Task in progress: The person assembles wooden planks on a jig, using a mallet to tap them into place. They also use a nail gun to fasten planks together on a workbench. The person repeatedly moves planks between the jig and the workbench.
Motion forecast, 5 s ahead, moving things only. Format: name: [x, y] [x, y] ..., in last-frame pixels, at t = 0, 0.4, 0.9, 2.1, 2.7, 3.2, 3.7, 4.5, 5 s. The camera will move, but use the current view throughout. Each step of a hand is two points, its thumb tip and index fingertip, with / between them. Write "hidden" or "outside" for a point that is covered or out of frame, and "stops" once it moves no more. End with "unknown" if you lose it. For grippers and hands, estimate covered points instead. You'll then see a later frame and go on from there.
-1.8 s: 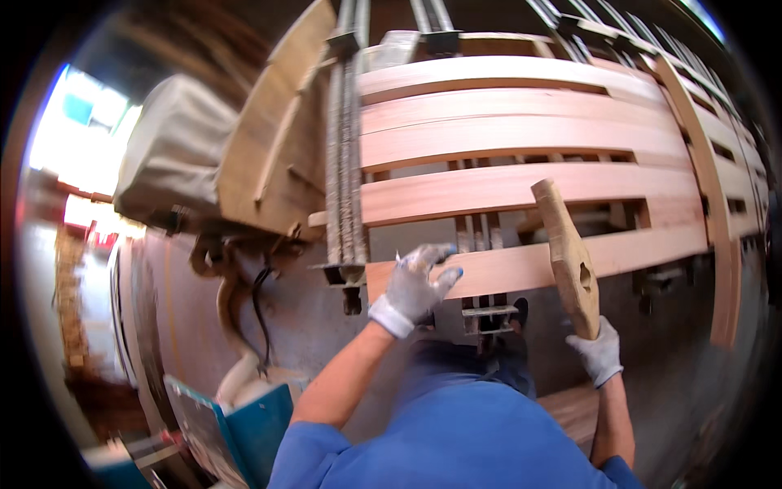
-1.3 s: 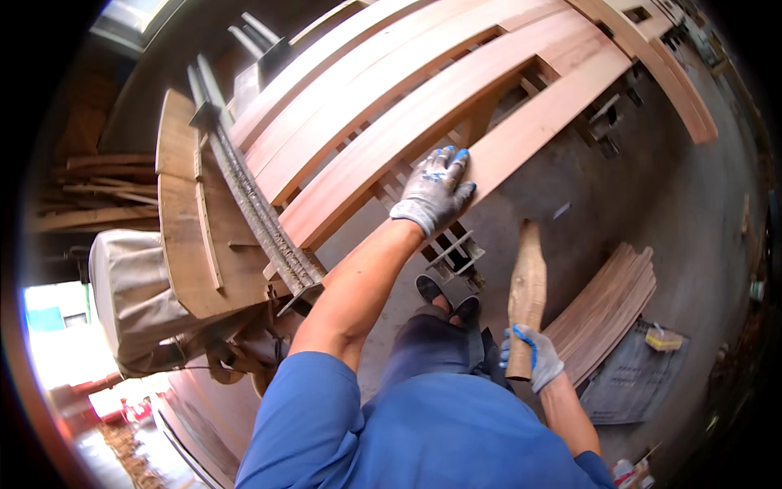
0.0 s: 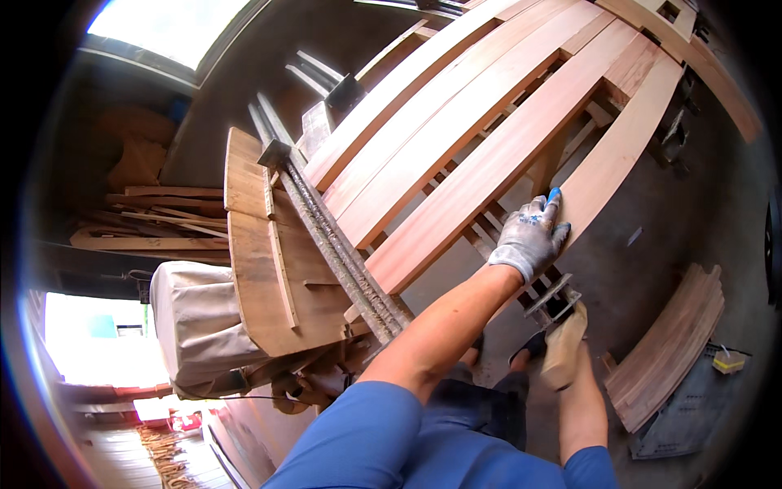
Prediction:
wooden mallet-like lever with a hole: [566, 345] [561, 334] [538, 320] [521, 308] [526, 311] [549, 304] [564, 310] [570, 316] [562, 309]
left hand: [565, 227]/[552, 193] [567, 225]/[554, 190] [556, 223]/[548, 187] [543, 222]/[532, 187] [549, 223]/[538, 188] stops
right hand: [562, 294]/[552, 292] [615, 341]/[566, 351] [608, 281]/[577, 267] [569, 310]/[534, 298] [575, 310]/[545, 298] [552, 327]/[518, 322] [550, 339]/[498, 342] [566, 328]/[514, 333] [636, 258]/[603, 252]

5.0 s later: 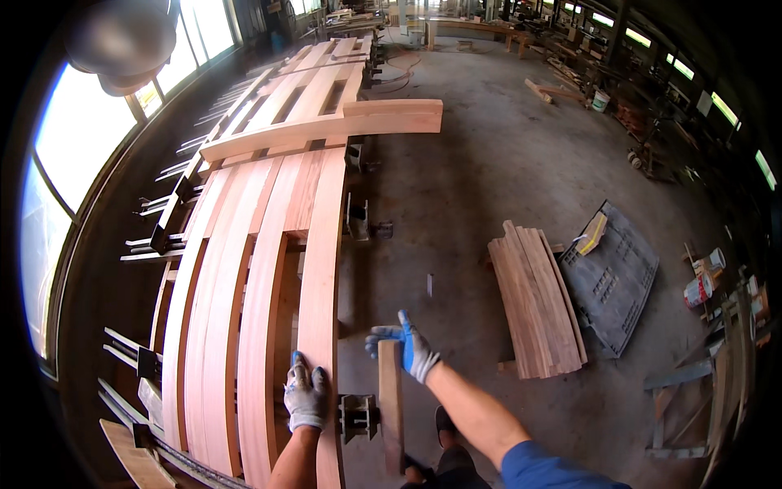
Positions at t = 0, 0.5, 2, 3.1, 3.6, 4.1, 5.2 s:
wooden mallet-like lever with a hole: [391, 407] [388, 423] [393, 414] [412, 407] [420, 420] [421, 418] [415, 420]
right hand: [406, 324]/[380, 347] [422, 396]/[393, 416] [419, 415]/[397, 458] [422, 334]/[396, 348] [421, 351]/[398, 361] [418, 371]/[391, 388] [426, 361]/[397, 375]

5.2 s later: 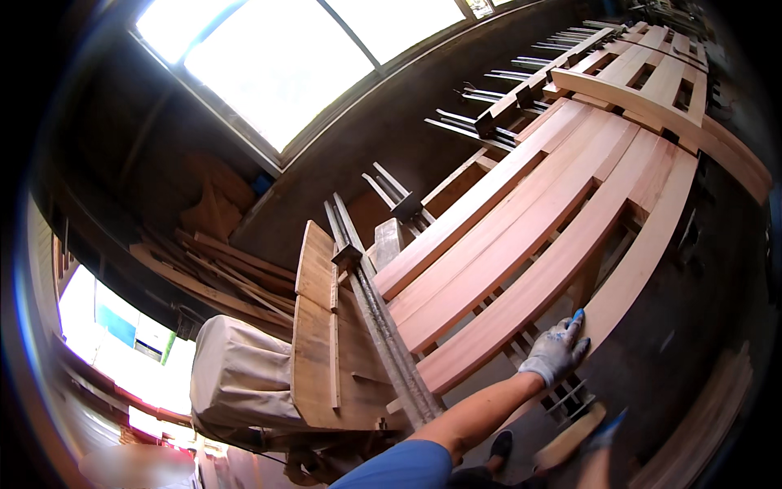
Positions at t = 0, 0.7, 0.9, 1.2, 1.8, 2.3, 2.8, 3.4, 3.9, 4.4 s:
wooden mallet-like lever with a hole: [571, 436] [588, 421] [597, 418] [602, 408] [596, 414] [598, 414] [581, 428] [582, 415] [563, 432] [570, 423]
right hand: [627, 401]/[601, 391] [656, 389]/[628, 389] [577, 445]/[527, 455] [663, 378]/[636, 371] [653, 392]/[618, 391] [666, 381]/[638, 374] [652, 387]/[632, 376] [650, 380]/[616, 370] [623, 400]/[590, 391] [510, 479]/[515, 472]

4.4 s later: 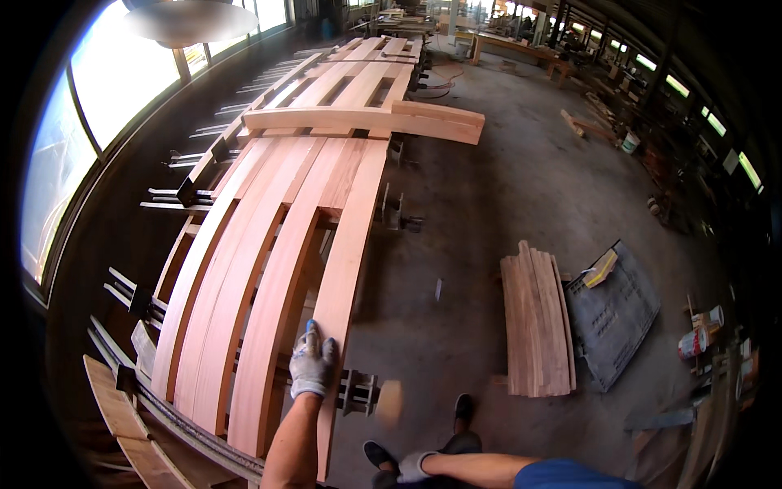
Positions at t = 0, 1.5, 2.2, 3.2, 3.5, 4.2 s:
long wooden plank with attached short block: [367, 119] [395, 70] [357, 51] [217, 168] [190, 231] [181, 237]
left hand: [330, 343]/[310, 323] [334, 290]/[327, 294] [364, 139]/[366, 119] [232, 193]/[224, 167] [189, 237]/[174, 211] [177, 247]/[166, 226]
right hand: [393, 475]/[392, 467] [438, 130]/[441, 121] [471, 147]/[473, 136] [340, 119]/[327, 103] [303, 204]/[292, 179] [310, 228]/[300, 202]

